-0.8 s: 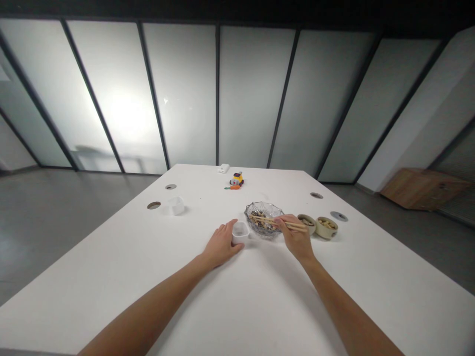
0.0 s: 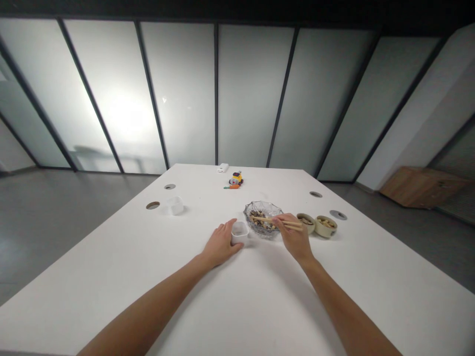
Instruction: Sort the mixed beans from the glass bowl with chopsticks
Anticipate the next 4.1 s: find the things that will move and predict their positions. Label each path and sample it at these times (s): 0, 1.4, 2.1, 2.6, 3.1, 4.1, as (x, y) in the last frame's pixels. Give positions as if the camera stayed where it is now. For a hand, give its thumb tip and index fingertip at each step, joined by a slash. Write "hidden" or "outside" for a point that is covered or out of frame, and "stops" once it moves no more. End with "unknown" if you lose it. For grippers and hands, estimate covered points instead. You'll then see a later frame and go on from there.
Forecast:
pair of wooden chopsticks: (278, 222) (277, 223) (290, 218) (289, 221) (285, 222) (290, 220)
right hand: (275, 218)/(272, 222) (274, 220)/(271, 225) (287, 213)/(284, 217) (283, 217)/(283, 221) (278, 220)/(277, 223) (289, 213)/(287, 218)

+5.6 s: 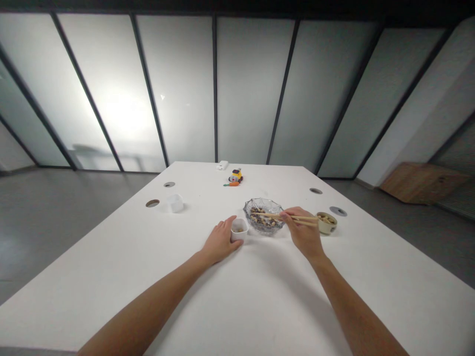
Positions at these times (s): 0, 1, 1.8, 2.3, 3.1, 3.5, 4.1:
pair of wooden chopsticks: (286, 218) (277, 220) (278, 220) (277, 221) (286, 218) (283, 219) (279, 219)
right hand: (281, 213)/(280, 218) (273, 218)/(270, 221) (273, 218)/(272, 222) (272, 220)/(271, 224) (281, 212)/(279, 219) (278, 215)/(276, 220) (278, 216)/(276, 220)

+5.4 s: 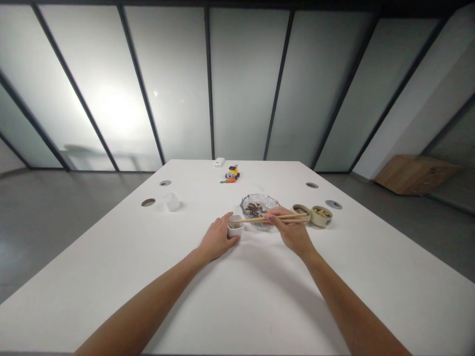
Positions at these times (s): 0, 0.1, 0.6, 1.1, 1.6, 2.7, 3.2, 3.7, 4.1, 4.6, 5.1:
pair of wooden chopsticks: (271, 219) (268, 220) (303, 205) (286, 195) (282, 191) (282, 194) (282, 192) (278, 197) stops
right hand: (266, 213)/(265, 220) (264, 215)/(262, 222) (313, 190)/(303, 203) (274, 184)/(282, 194) (272, 183)/(277, 190) (270, 195)/(276, 198) (272, 192)/(276, 194) (269, 196)/(272, 198) (268, 190)/(272, 194) (265, 193)/(269, 197) (268, 192)/(269, 197)

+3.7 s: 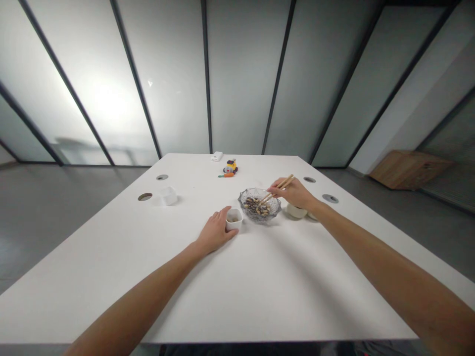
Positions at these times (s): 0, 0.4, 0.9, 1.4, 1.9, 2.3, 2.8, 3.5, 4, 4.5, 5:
pair of wooden chopsticks: (276, 191) (277, 188) (274, 191) (274, 189) (276, 187) (275, 190) (270, 198) (272, 204) (275, 204) (276, 203) (282, 200)
right hand: (267, 189)/(270, 192) (266, 184)/(270, 188) (263, 187)/(267, 191) (266, 186)/(267, 191) (268, 183)/(271, 187) (265, 188)/(266, 193) (262, 196)/(263, 201) (269, 198)/(267, 203) (267, 200)/(265, 204) (269, 200)/(268, 204) (276, 195)/(274, 199)

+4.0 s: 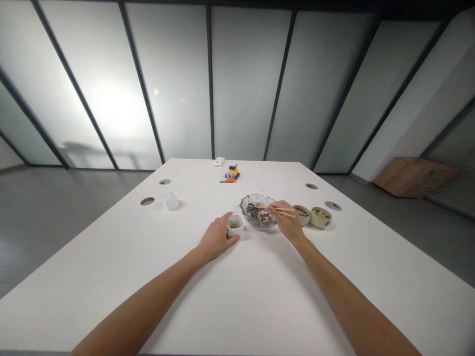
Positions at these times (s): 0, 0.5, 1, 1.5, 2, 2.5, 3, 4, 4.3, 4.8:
right hand: (268, 207)/(267, 211) (271, 207)/(270, 211) (278, 203)/(275, 206) (277, 203)/(275, 209) (271, 208)/(271, 213) (273, 207)/(272, 211) (269, 210)/(269, 214) (273, 209)/(271, 213) stops

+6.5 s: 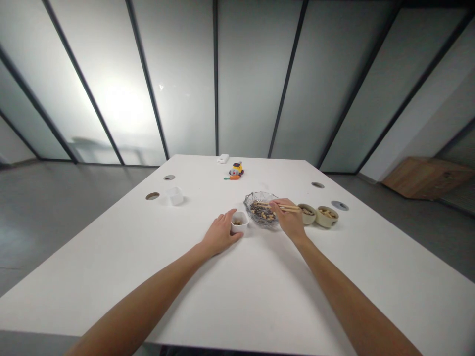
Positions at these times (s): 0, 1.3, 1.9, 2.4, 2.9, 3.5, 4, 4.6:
pair of wooden chopsticks: (277, 207) (283, 210) (284, 207) (291, 206) (289, 208) (292, 210) (284, 211) (291, 210)
right hand: (271, 202)/(269, 206) (276, 204)/(273, 210) (280, 202)/(277, 207) (283, 201)/(281, 208) (280, 202)/(279, 211) (279, 204)/(276, 209) (275, 206)/(272, 211) (279, 205)/(276, 211)

